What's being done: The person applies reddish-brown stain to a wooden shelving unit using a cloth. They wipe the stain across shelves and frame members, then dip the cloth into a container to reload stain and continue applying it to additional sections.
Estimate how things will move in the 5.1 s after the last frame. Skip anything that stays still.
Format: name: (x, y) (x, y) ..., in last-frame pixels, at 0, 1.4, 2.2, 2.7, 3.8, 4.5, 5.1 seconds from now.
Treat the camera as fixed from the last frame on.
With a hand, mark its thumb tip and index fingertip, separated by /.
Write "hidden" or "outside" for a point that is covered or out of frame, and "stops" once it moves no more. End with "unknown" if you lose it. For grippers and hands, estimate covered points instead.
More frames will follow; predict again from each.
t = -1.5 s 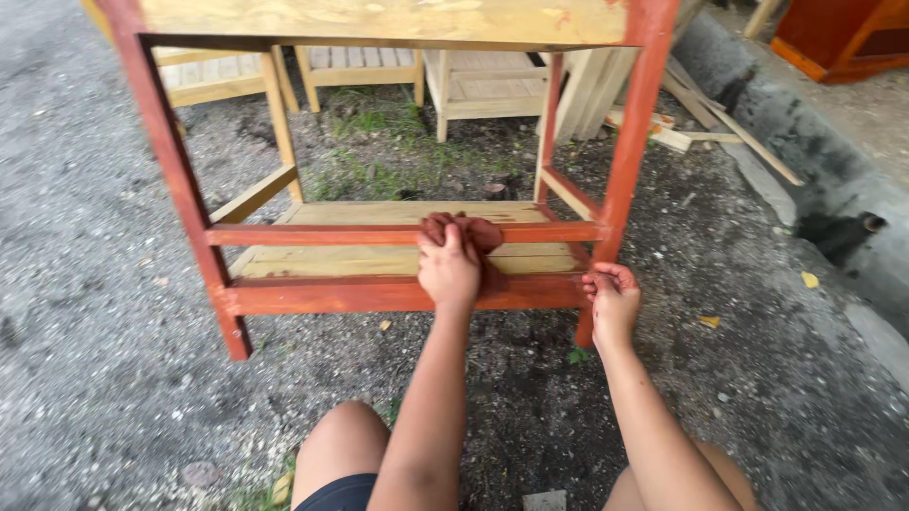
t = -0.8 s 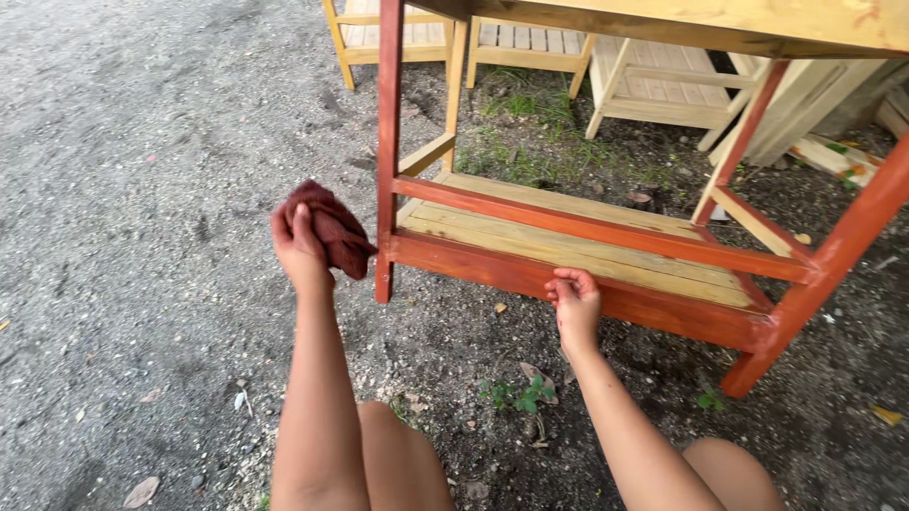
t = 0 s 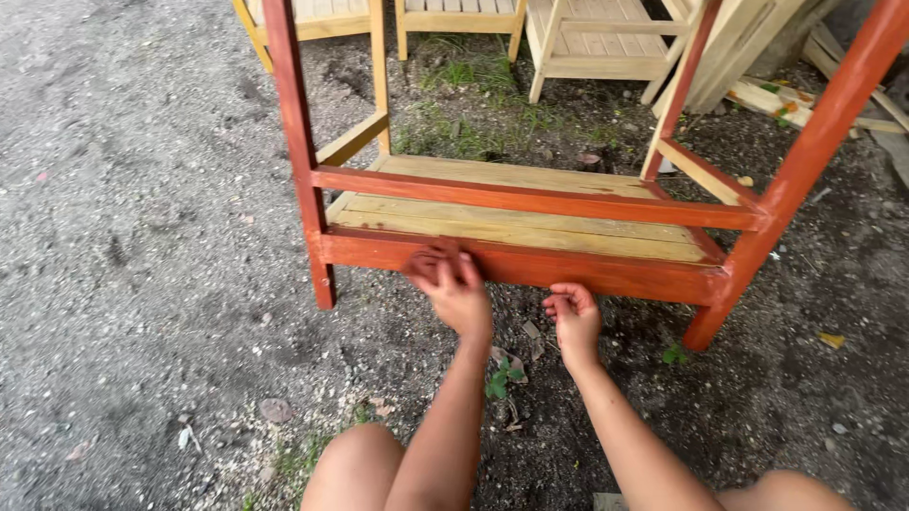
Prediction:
reddish-brown stained cloth: (438, 263) (307, 322) (310, 268) (322, 348) (302, 168) outside (321, 253)
left hand: (462, 255)/(446, 253) (295, 288)/(299, 275) (332, 281)/(321, 263) (301, 306)/(304, 298) (284, 102)/(288, 95) outside (304, 236)/(290, 229)
right hand: (555, 291)/(552, 285) (449, 305)/(449, 292) (401, 300)/(400, 279) (400, 303)/(407, 281) (379, 193)/(373, 171) (386, 72)/(370, 52) (410, 147)/(391, 131)

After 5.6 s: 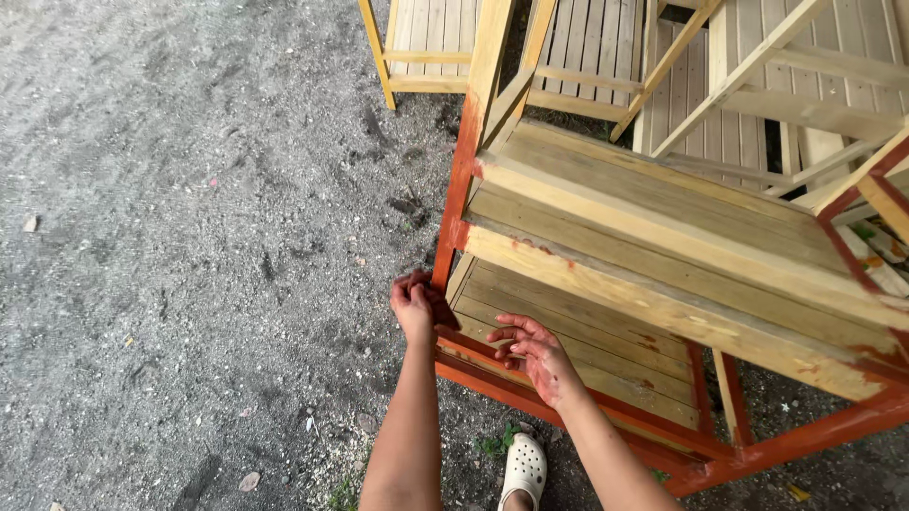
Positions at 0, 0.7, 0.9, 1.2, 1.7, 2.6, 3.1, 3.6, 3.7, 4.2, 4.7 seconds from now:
reddish-brown stained cloth: (435, 302) (478, 75) outside (464, 109) (421, 332) (478, 302) (448, 279) (479, 226) (481, 230) (470, 256) (483, 244)
left hand: (416, 275)/(418, 266) outside outside (467, 53)/(456, 44) (432, 286)/(432, 276) (449, 294)/(457, 259) (444, 279)/(441, 258) (500, 236)/(473, 237) (490, 240)/(470, 238) (466, 237)/(460, 231) (482, 222)/(470, 243)
right hand: (516, 347)/(501, 319) (565, 218)/(543, 184) (552, 188)/(540, 164) (498, 248)/(516, 175) (517, 264)/(534, 193) (482, 292)/(490, 268) (508, 265)/(516, 238) (532, 271)/(538, 202) (534, 271)/(535, 203) stops

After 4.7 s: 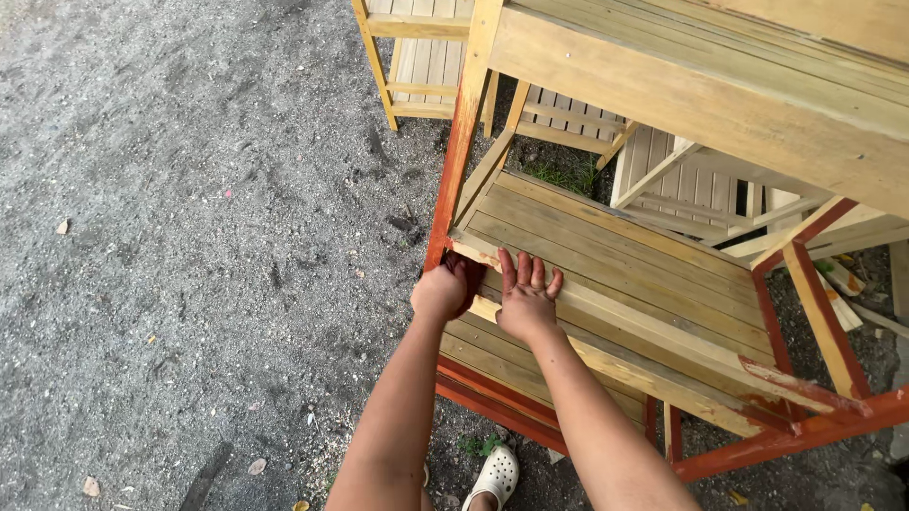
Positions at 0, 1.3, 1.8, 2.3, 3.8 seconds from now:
reddish-brown stained cloth: (464, 281) (468, 281) (449, 294) (467, 288) (418, 297)
left hand: (464, 263)/(454, 278) (456, 266)/(450, 285) (444, 288)/(430, 292) (452, 262)/(470, 256) (411, 301)/(415, 285)

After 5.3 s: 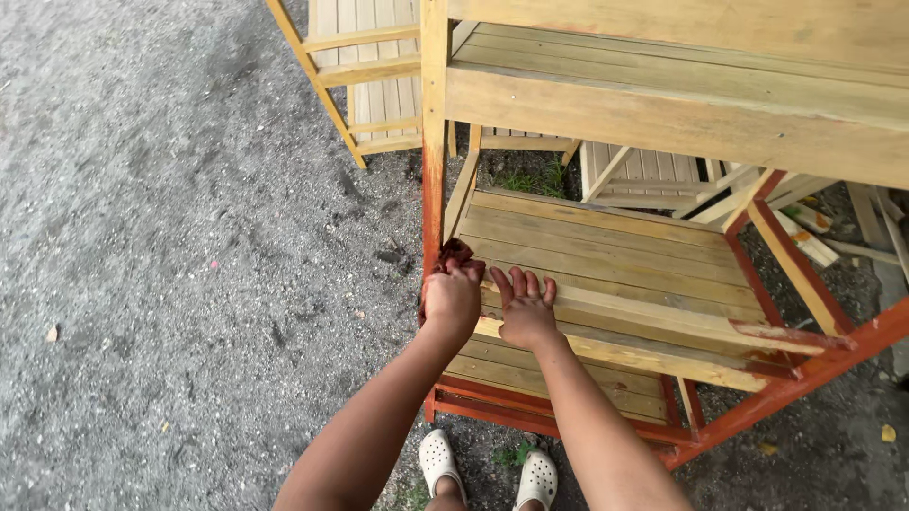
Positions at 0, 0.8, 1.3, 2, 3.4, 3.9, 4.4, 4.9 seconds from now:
reddish-brown stained cloth: (453, 261) (447, 246) (447, 257) (446, 248) (439, 244) (442, 243) (426, 295) (463, 265)
left hand: (465, 293)/(459, 268) (477, 267)/(460, 241) (449, 290)/(432, 279) (452, 266)/(440, 268) (446, 267)/(435, 257) (449, 260)/(441, 259) (428, 308)/(430, 304) (465, 267)/(453, 242)
right hand: (511, 328)/(497, 268) (507, 328)/(492, 270) (506, 326)/(483, 269) (480, 290)/(489, 269) (479, 295)/(490, 278) (479, 294)/(487, 277) (475, 292)/(486, 275) (484, 249)/(459, 238)

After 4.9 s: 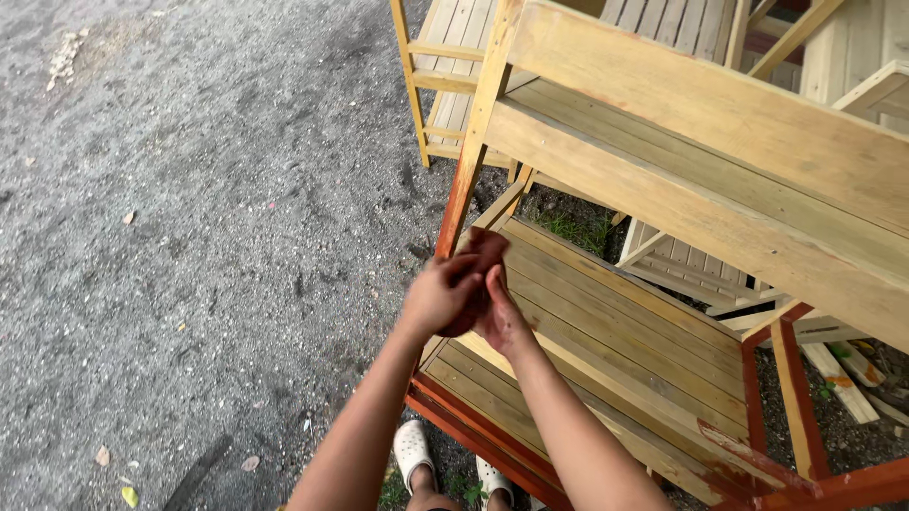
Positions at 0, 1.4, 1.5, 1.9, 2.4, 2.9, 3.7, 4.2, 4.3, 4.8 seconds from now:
reddish-brown stained cloth: (476, 277) (482, 250) (488, 237) (489, 239) (476, 226) (456, 312) (484, 264) (493, 225) (507, 207) (509, 167)
left hand: (476, 279)/(474, 253) (523, 105)/(525, 89) (522, 107)/(528, 88) (523, 107)/(531, 87) (519, 110)/(525, 89) (516, 109)/(522, 88) (487, 128)/(495, 125) (485, 133)/(494, 136) (494, 123)/(501, 129) (506, 72)/(513, 86)
right hand: (499, 269)/(483, 252) (494, 212)/(507, 197) (503, 196)/(511, 184) (500, 209)/(510, 190) (495, 199)/(509, 179) (457, 280)/(472, 269) (506, 242)/(504, 235) (517, 192)/(522, 173) (543, 185)/(542, 172) (561, 131)/(592, 129)

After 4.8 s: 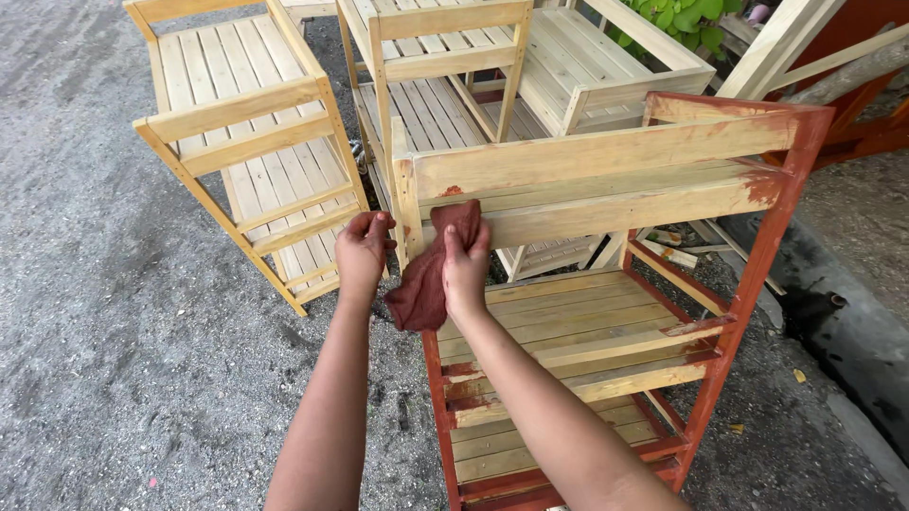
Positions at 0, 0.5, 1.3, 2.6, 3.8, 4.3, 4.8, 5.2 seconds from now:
reddish-brown stained cloth: (429, 273) (417, 263) (429, 266) (432, 247) (434, 268) (472, 248) (446, 279) (454, 290)
left hand: (381, 212)/(388, 218) (397, 176)/(382, 162) (394, 166)/(396, 157) (395, 171)/(391, 159) (416, 165)/(412, 158) stops
right hand: (451, 227)/(465, 214) (423, 220)/(448, 202) (415, 232)/(408, 219) (457, 208)/(451, 204) (420, 231)/(424, 223) (498, 224)/(482, 213) (427, 250)/(437, 231) (446, 270)/(448, 219)

